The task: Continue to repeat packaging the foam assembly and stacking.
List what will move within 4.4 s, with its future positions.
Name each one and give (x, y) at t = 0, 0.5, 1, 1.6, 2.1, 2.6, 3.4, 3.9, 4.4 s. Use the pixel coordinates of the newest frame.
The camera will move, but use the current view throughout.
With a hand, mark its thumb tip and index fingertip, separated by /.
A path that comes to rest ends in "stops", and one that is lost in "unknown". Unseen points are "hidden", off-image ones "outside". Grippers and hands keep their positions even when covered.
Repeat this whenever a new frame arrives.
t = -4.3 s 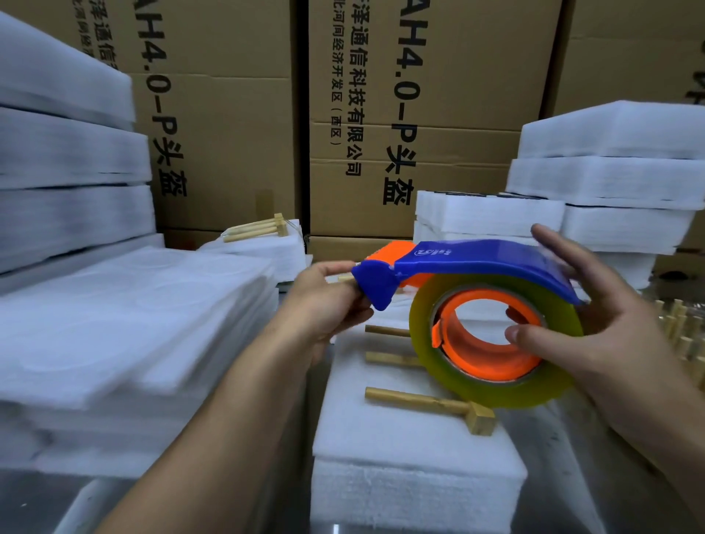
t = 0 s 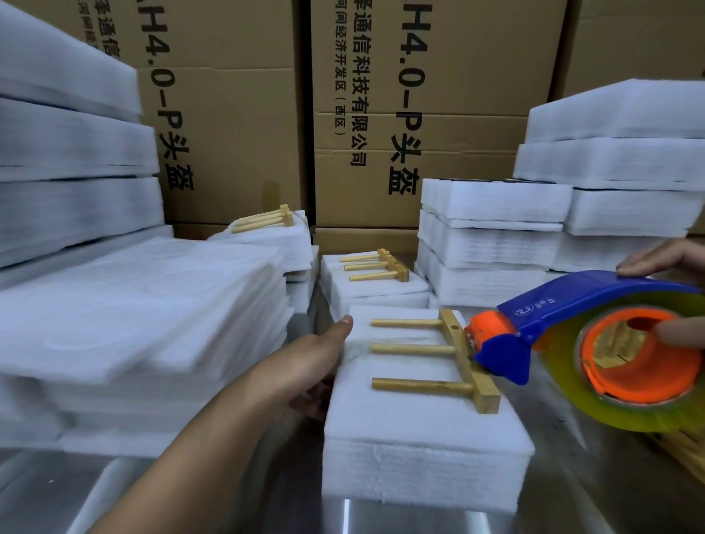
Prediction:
blue and orange tape dispenser: hidden hidden (546, 343) (537, 342) (558, 333) (607, 369) (557, 392) (552, 389) (583, 393)
foam package with wooden rack on top: (424, 407) (428, 405) (361, 388) (372, 398) stops
left hand: (349, 312)/(350, 360) (385, 339)/(379, 360) (322, 328)/(323, 331) (426, 366)/(384, 291) (424, 369)/(381, 303) stops

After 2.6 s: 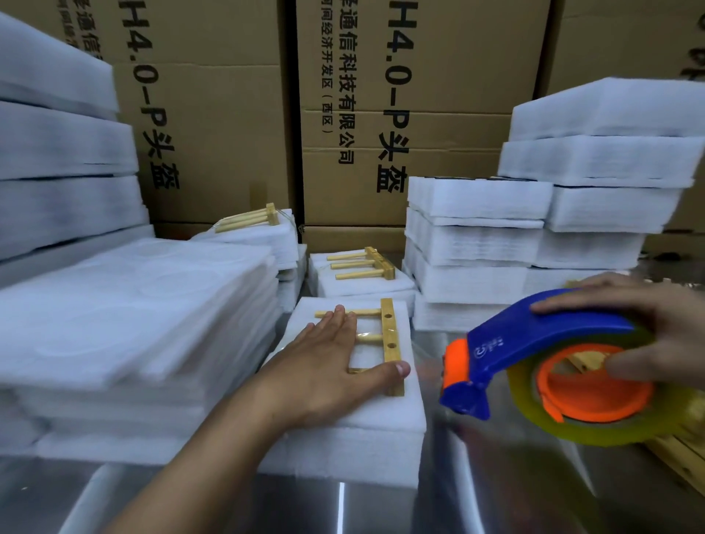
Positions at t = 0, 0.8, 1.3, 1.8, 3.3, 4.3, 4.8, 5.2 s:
blue and orange tape dispenser: (573, 363) (528, 387) (525, 384) (555, 387) (543, 399) stops
foam package with wooden rack on top: (352, 396) (354, 397) (352, 397) (352, 397) (351, 394) (346, 395) (341, 395) (338, 388)
left hand: (403, 365)/(359, 303) (406, 369)/(364, 302) (404, 368)/(363, 302) (405, 367)/(363, 303) (401, 366)/(362, 303) (397, 367)/(361, 301) (377, 318)/(344, 284) (334, 327)/(290, 301)
right hand: (628, 386)/(534, 309) (538, 381)/(484, 332) (523, 363)/(475, 328) (555, 373)/(504, 331) (417, 333)/(412, 294) (396, 365)/(407, 329) (369, 385)/(414, 333) (343, 473)/(401, 332)

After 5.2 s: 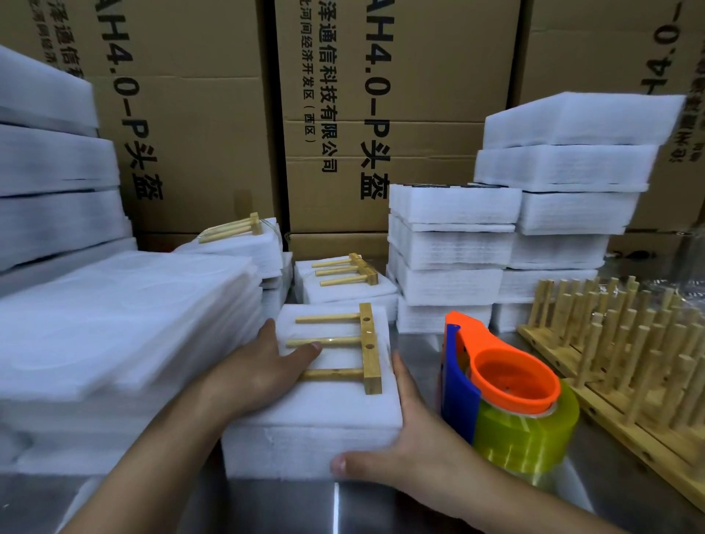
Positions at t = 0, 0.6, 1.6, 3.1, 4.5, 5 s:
foam package with wooden rack on top: (322, 391) (337, 343) (357, 317) (335, 257) (324, 252) (324, 252)
foam tray holding six glass cups: (455, 206) (455, 206) (455, 206) (455, 206) (455, 206) (438, 190)
left hand: (317, 333)/(274, 308) (306, 293)/(294, 290) (313, 308)/(342, 311) (289, 328)/(325, 343) (331, 344)/(354, 357) (328, 339)/(354, 352)
right hand: (326, 472)/(382, 335) (357, 425)/(369, 322) (391, 371)/(413, 283) (382, 232)/(395, 251) (446, 220)/(453, 160) (450, 208)/(429, 179)

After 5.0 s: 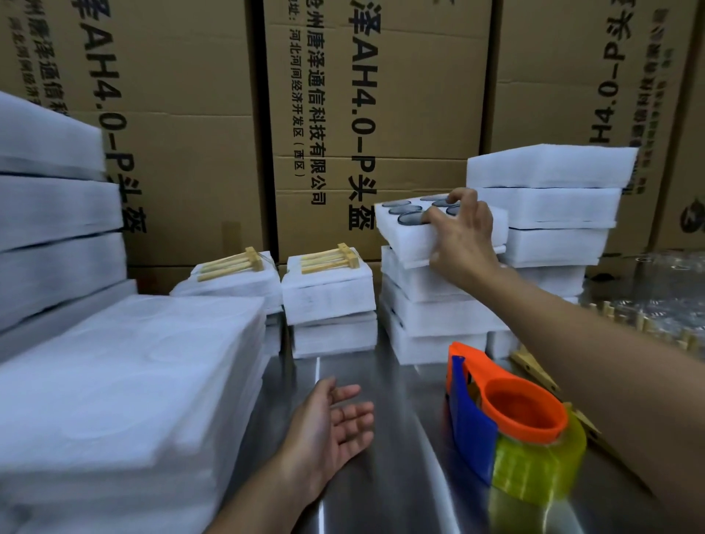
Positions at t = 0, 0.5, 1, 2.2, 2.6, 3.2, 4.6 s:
foam tray holding six glass cups: (435, 228) (387, 320) (389, 436) hidden (393, 445) (394, 488) (411, 509)
thin white foam sheet: (116, 369) (116, 369) (116, 369) (77, 385) (303, 320) (382, 414) (397, 415)
left hand: (339, 376)/(365, 388) (299, 364)/(326, 370) (334, 366)/(356, 384) unknown
right hand: (448, 245)/(427, 218) (407, 376)/(381, 312) outside/(362, 479) (153, 450)/(131, 406) (417, 357)/(405, 329) (473, 431)/(456, 413) (485, 420)/(457, 439)

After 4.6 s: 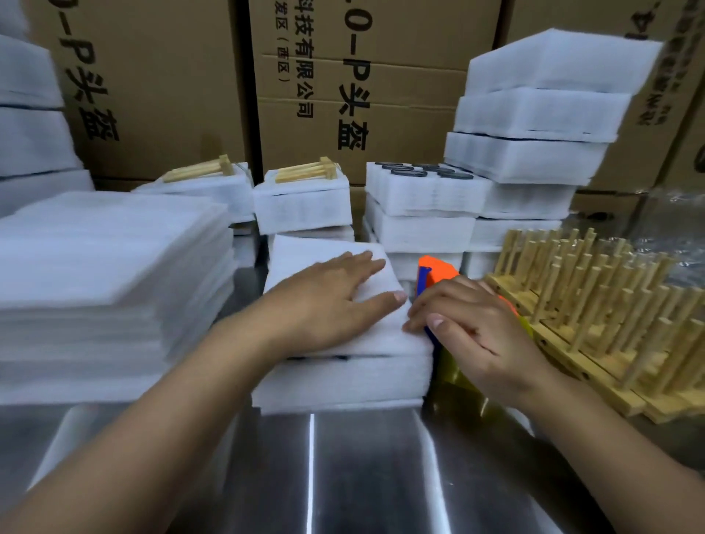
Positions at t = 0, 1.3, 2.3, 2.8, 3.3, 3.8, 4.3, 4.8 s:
wooden three-peg rack: hidden (567, 279) (391, 267) (382, 266) (363, 280) (367, 279) (354, 292) (355, 292)
left hand: (402, 294)/(392, 251) (401, 318)/(387, 275) (404, 319)/(321, 233) (405, 319)/(373, 254) (404, 310)/(397, 292) (297, 270)/(316, 250) (293, 254)/(293, 269) (304, 261)/(305, 270)
right hand: (429, 310)/(405, 331) (589, 243)/(552, 224) (420, 216)/(399, 215) (355, 186)/(347, 210) (379, 229)/(371, 224) (370, 269)/(371, 260) (366, 263)/(366, 260) (363, 271)/(367, 266)

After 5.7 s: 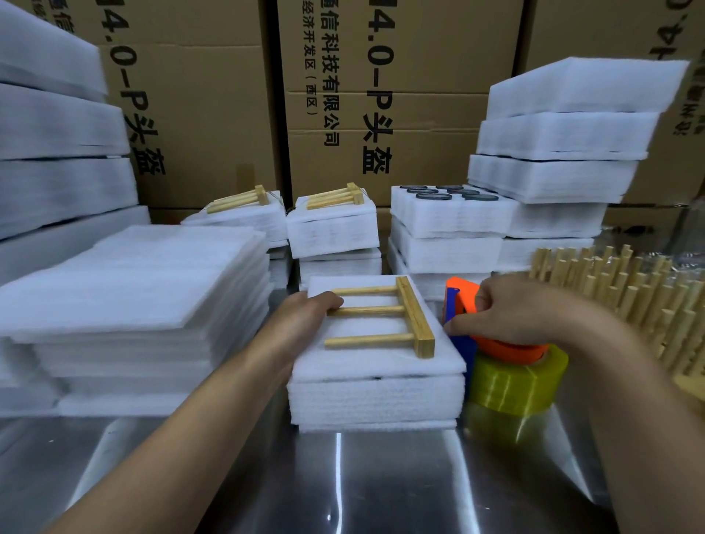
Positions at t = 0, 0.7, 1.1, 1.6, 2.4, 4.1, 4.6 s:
blue and orange tape dispenser: (509, 358) (502, 313) (473, 237) (426, 275) (432, 282) hidden (539, 271)
left hand: (339, 292)/(339, 307) (340, 293)/(340, 305) (326, 245)/(323, 237) (320, 234)/(360, 257) (327, 262)/(337, 268) (310, 252)/(314, 277) (285, 272)/(280, 292)
right hand: (440, 324)/(486, 326) (460, 278)/(479, 259) (551, 188)/(561, 176) (510, 217)/(509, 208) (513, 220)/(508, 212) unknown

